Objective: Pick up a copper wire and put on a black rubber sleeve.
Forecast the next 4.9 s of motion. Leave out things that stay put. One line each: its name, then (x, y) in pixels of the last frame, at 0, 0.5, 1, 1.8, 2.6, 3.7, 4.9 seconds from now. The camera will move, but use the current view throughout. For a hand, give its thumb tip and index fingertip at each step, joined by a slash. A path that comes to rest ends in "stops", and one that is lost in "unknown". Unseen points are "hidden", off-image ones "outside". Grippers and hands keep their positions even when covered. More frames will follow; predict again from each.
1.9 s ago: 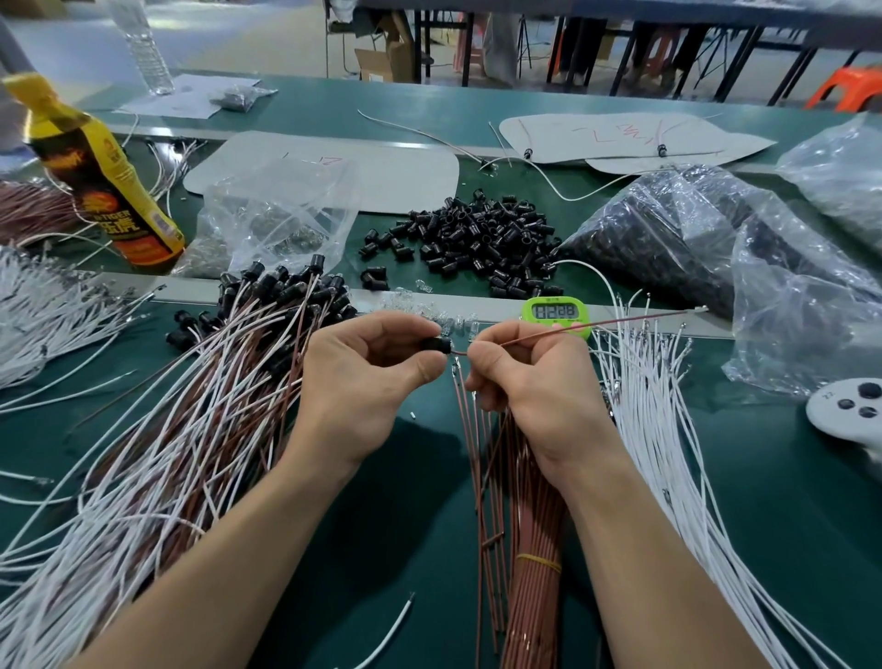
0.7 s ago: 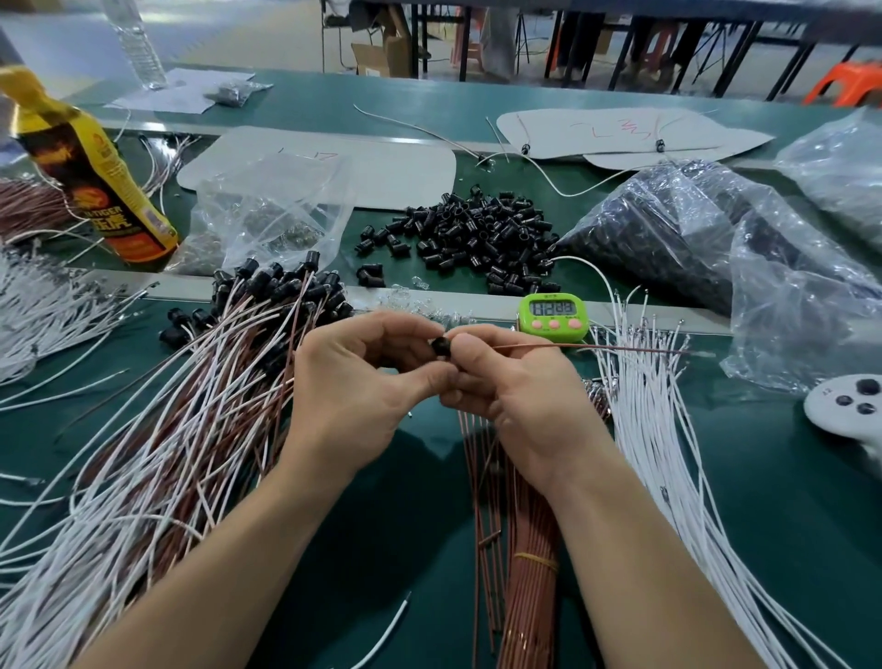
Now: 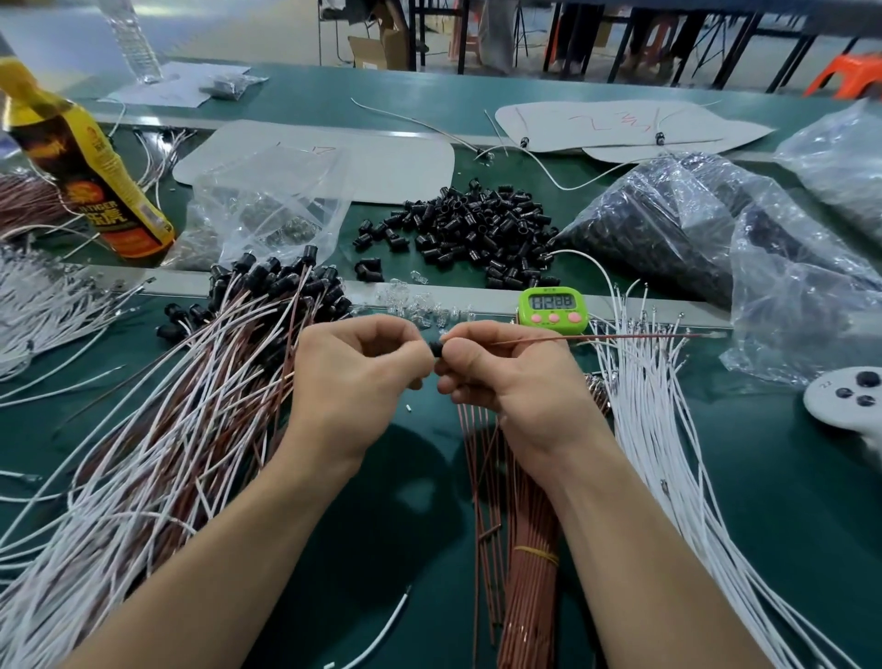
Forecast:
black rubber sleeve: (436, 349) (468, 330) (450, 351) (443, 344) (442, 345) (435, 350) hidden
brown insulated copper wire: (579, 337) (582, 342) (580, 336) (603, 313) (550, 317) (466, 334) (458, 327)
left hand: (423, 363)/(428, 363) (444, 347)/(446, 327) (446, 361)/(455, 332) (434, 349)/(444, 338) (434, 344)/(447, 339) (436, 357)/(454, 328) (433, 346)/(450, 341)
right hand: (434, 352)/(437, 345) (477, 328)/(463, 334) (454, 350)/(445, 349) (496, 308)/(472, 329) (507, 312)/(508, 329) (479, 320)/(474, 335) (648, 254)/(655, 272)

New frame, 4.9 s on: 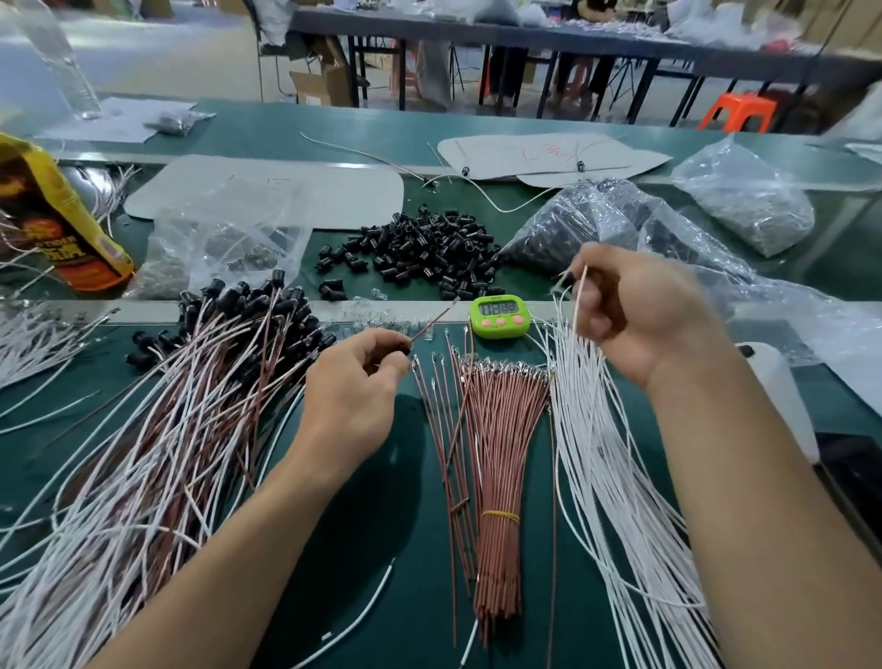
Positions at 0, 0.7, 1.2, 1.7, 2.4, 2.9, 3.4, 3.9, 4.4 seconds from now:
black rubber sleeve: hidden (392, 330) (413, 350) (409, 344) (401, 358) (404, 358) (405, 359) (403, 361) (373, 343)
brown insulated copper wire: (420, 332) (397, 303) (417, 334) (416, 325) (421, 341) (424, 341) (427, 344) (425, 352) (400, 358)
white insulated copper wire: (576, 310) (450, 279) (461, 290) (464, 288) (543, 305) (540, 306) (537, 304) (535, 321) (526, 324)
left hand: (400, 352)/(415, 345) (384, 335)/(405, 329) (404, 352)/(423, 348) (404, 353)/(418, 342) (397, 368)/(413, 352) (405, 370)/(418, 351) (411, 372)/(423, 350) (413, 376)/(415, 324) (418, 368)/(421, 335)
right hand: (569, 262)/(574, 275) (454, 248)/(438, 271) (499, 262)/(472, 263) (420, 325)/(417, 332) (495, 306)/(480, 325) (482, 305)/(469, 329) (466, 310)/(461, 334) (431, 330)/(446, 348) (411, 347)/(423, 350)

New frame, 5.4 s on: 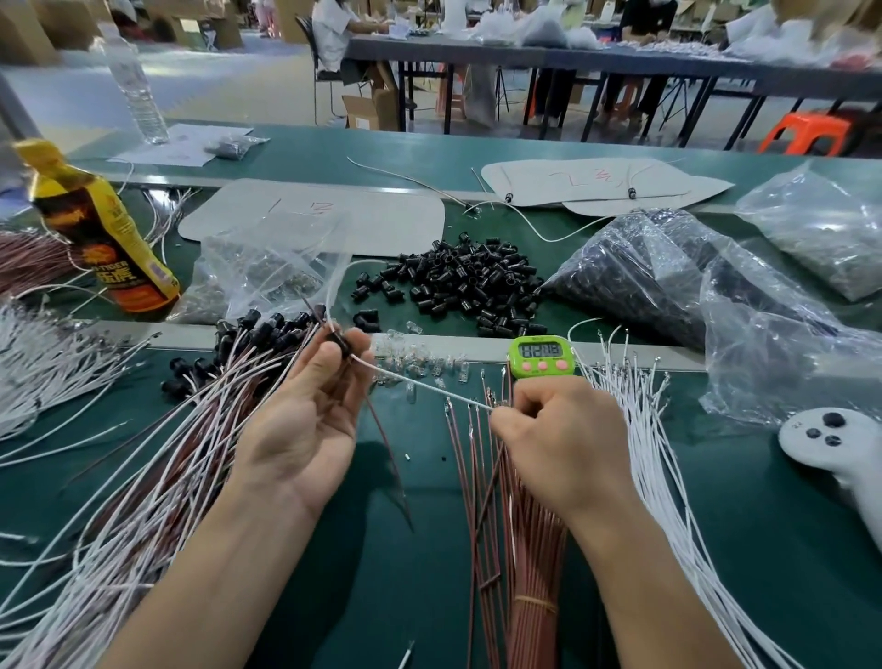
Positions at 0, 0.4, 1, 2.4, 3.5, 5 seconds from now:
black rubber sleeve: (340, 345) (347, 349) (419, 385) (432, 407) (431, 406) (427, 418)
brown insulated copper wire: (375, 417) (379, 411) (426, 434) (458, 480) (462, 485) hidden
white insulated copper wire: (475, 403) (481, 383) (541, 396) (612, 532) (614, 530) (617, 526)
left hand: (339, 346)/(348, 329) (347, 349)/(351, 331) (417, 388)/(416, 371) (397, 360)/(401, 348) (419, 383)/(419, 372) (430, 397)/(436, 389)
right hand: (499, 416)/(517, 437) (588, 401)/(590, 425) (448, 402)/(435, 363) (433, 431)/(421, 419) (442, 420)/(424, 413) (431, 405)/(417, 393)

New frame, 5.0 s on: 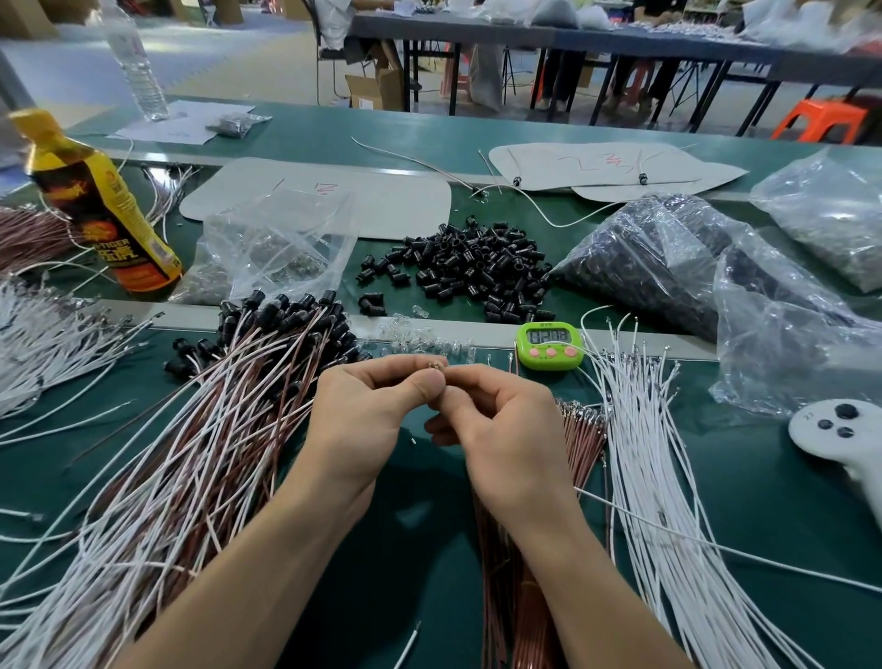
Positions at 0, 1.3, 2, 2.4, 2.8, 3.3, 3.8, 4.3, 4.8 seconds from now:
black rubber sleeve: (436, 403) (448, 438) (446, 454) (445, 453) (445, 455) (446, 459) (446, 460) (446, 461) (453, 458)
brown insulated copper wire: hidden (435, 525) (426, 551) (425, 549) (424, 551) (423, 557) stops
white insulated copper wire: (627, 513) (556, 519) (562, 528) (567, 529) (572, 534) (577, 539) (576, 542) (577, 543) (584, 546)
tiny clear bulb: hidden (476, 381) (466, 410) (466, 409) (470, 410) (472, 414) stops
left hand: (439, 381)/(445, 374) (458, 412)/(461, 405) (462, 426)/(468, 418) (460, 427)/(464, 418) (463, 429)/(463, 419) (459, 431)/(462, 426) (461, 434)/(464, 428) (463, 434)/(466, 425) (469, 434)/(466, 426)
right hand: (439, 389)/(426, 377) (468, 390)/(479, 376) (468, 406)/(478, 405) (475, 404)/(477, 403) (478, 408)/(478, 405) (482, 410)/(483, 410) (483, 414)/(482, 412) (476, 408)/(473, 404) (486, 415)/(488, 413)

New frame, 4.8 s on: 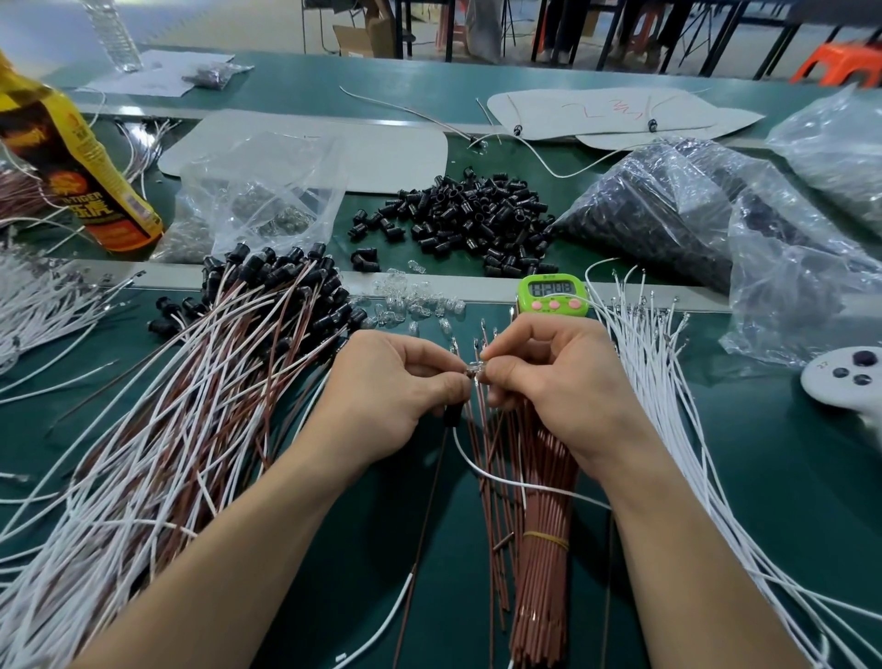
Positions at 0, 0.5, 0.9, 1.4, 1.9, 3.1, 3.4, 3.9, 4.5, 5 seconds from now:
black rubber sleeve: (452, 414) (451, 416) (454, 416) (457, 413) (458, 422) (425, 364) (434, 342) (438, 360) (458, 402) (459, 405)
brown insulated copper wire: (427, 513) (426, 514) (430, 514) (435, 515) (433, 521) (439, 490) (439, 469) (444, 455) (439, 496) (442, 497)
white insulated copper wire: (588, 498) (590, 500) (590, 507) (593, 511) (594, 514) (507, 464) (507, 459) (523, 476) (574, 534) (578, 537)
tiny clear bulb: (475, 368) (478, 377) (475, 367) (481, 371) (484, 362) (425, 392) (427, 381) (453, 352) (481, 354) (478, 361)
left hand: (469, 389)/(465, 380) (470, 393)/(470, 383) (471, 390)/(467, 381) (471, 387)/(468, 380) (471, 397)/(473, 383) (436, 336)/(434, 321) (427, 321)/(420, 316) (435, 335)/(439, 322) (470, 376)/(466, 369) (475, 377)/(472, 368)
right hand: (486, 369)/(489, 366) (491, 375)/(489, 373) (486, 367)/(483, 364) (492, 373)/(491, 368) (498, 359)/(493, 358) (431, 382)/(423, 384) (433, 370)/(422, 366) (458, 348)/(453, 340) (489, 341)/(480, 341) (483, 350)/(473, 344)

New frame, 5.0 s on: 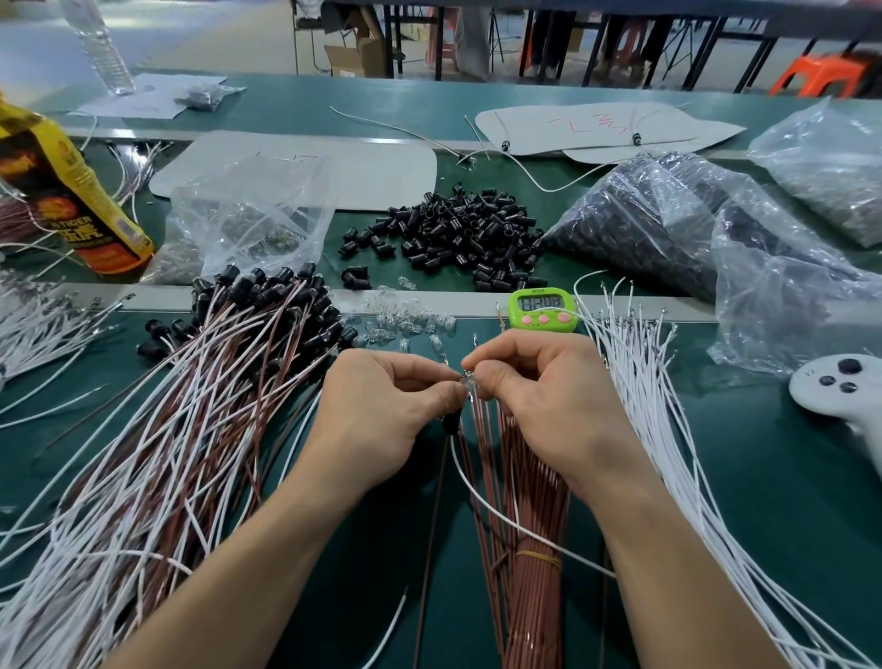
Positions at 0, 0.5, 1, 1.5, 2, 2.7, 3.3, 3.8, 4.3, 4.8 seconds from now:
brown insulated copper wire: (436, 517) (430, 527) (433, 528) (439, 514) (438, 515) (421, 524) (417, 537) (410, 539) (417, 531) (395, 529)
tiny clear bulb: (469, 378) (464, 388) (459, 389) (452, 363) (454, 370) (461, 377) (462, 385) (469, 383) (481, 376) (494, 367)
left hand: (466, 393)/(463, 385) (466, 398)/(471, 384) (465, 402)/(472, 390) (456, 383)/(454, 369) (455, 375)/(452, 358) (462, 395)/(465, 380) (462, 409)/(458, 396) (461, 410)/(467, 405) (463, 401)/(466, 387) (481, 415)/(470, 391)
right hand: (473, 366)/(462, 361) (468, 372)/(458, 378) (462, 372)/(454, 377) (473, 363)/(462, 353) (451, 382)/(448, 381) (460, 392)/(460, 398) (458, 406)/(453, 373) (456, 403)/(449, 380) (466, 396)/(462, 378) (472, 390)/(473, 370)

